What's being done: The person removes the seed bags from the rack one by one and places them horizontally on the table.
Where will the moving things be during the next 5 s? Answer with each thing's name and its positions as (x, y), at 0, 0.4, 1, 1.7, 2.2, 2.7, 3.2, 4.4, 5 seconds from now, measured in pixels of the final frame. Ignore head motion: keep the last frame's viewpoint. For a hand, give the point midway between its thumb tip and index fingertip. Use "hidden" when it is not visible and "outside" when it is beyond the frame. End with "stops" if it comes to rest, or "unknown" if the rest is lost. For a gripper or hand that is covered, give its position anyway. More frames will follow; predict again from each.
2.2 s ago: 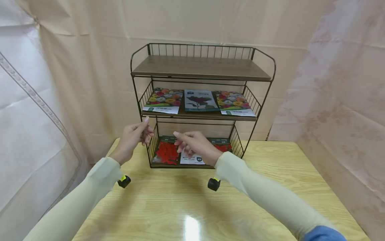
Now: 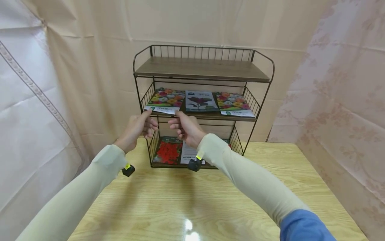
seed packet with multicolored flowers: (165, 100) (166, 101) (165, 103) (164, 106) (164, 113) (163, 123) (164, 133) (166, 158) (165, 167)
left hand: (155, 117) (153, 117) (152, 116) (153, 123) (151, 136) (151, 150) (149, 162) (150, 186) (149, 194)
right hand: (172, 116) (172, 116) (173, 119) (175, 125) (178, 133) (179, 146) (179, 160) (178, 186) (177, 195)

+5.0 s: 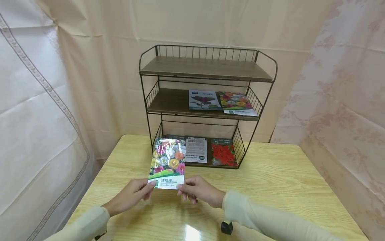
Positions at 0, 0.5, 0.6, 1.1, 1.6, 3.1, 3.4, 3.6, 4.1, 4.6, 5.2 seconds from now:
seed packet with multicolored flowers: (168, 163) (166, 167) (165, 168) (159, 170) (153, 171) (134, 182) (131, 186) (130, 188) (126, 190) (125, 194) (125, 197)
left hand: (153, 189) (152, 190) (151, 190) (145, 190) (135, 191) (116, 205) (113, 209) (110, 210) (108, 211) (106, 215) (105, 221)
right hand: (179, 191) (176, 194) (175, 195) (167, 197) (158, 198) (137, 210) (135, 215) (133, 217) (129, 219) (129, 220) (129, 225)

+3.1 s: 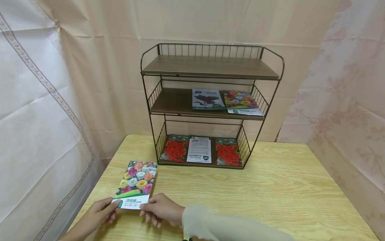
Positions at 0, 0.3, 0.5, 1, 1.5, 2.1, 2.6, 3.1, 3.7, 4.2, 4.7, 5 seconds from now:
seed packet with multicolored flowers: (137, 184) (134, 188) (133, 189) (129, 192) (128, 195) (129, 198) (127, 199) (129, 202) stops
left hand: (120, 206) (117, 210) (114, 211) (112, 212) (111, 216) (109, 222) (106, 222) (112, 202) (148, 175) (164, 156) (176, 142) (181, 134)
right hand: (141, 211) (138, 216) (136, 218) (132, 220) (132, 222) (133, 226) (135, 227) (143, 217) (170, 186) (196, 160) (211, 137) (220, 128)

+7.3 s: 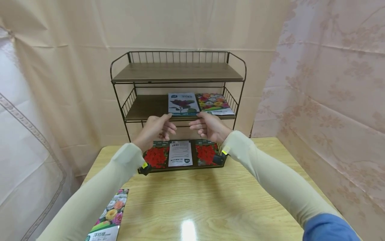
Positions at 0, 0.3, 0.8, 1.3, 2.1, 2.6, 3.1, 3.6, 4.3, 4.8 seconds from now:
seed packet with purple-leaf plant: (183, 104) (184, 105) (185, 107) (182, 109) (183, 113) (179, 122) (176, 132) (171, 142) (166, 157) (163, 166)
left hand: (174, 122) (175, 122) (175, 121) (173, 121) (172, 129) (166, 142) (162, 156) (158, 169) (153, 185) (151, 193)
right hand: (195, 120) (195, 119) (196, 120) (197, 122) (196, 124) (193, 135) (193, 149) (191, 160) (184, 176) (181, 184)

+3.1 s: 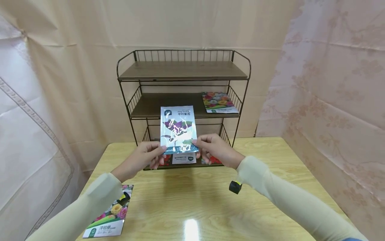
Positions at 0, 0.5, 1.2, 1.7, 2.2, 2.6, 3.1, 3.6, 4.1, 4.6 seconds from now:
seed packet with purple-leaf plant: (179, 129) (174, 139) (169, 154) (167, 163) (163, 172) (159, 177) (158, 184) (155, 188) (151, 194) (149, 197)
left hand: (165, 153) (161, 165) (156, 181) (154, 188) (150, 197) (146, 202) (143, 208) (141, 211) (137, 217) (135, 220)
right hand: (196, 146) (193, 157) (187, 173) (184, 181) (179, 190) (175, 194) (172, 200) (168, 204) (164, 209) (159, 212)

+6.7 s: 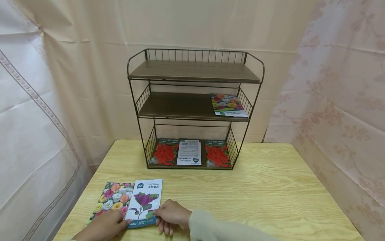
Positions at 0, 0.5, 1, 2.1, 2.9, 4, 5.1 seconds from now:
left hand: (126, 226) (130, 219) (146, 189) (161, 165) (175, 155) (193, 136) (214, 124)
right hand: (156, 219) (159, 210) (161, 194) (175, 168) (192, 145) (216, 129) (238, 119)

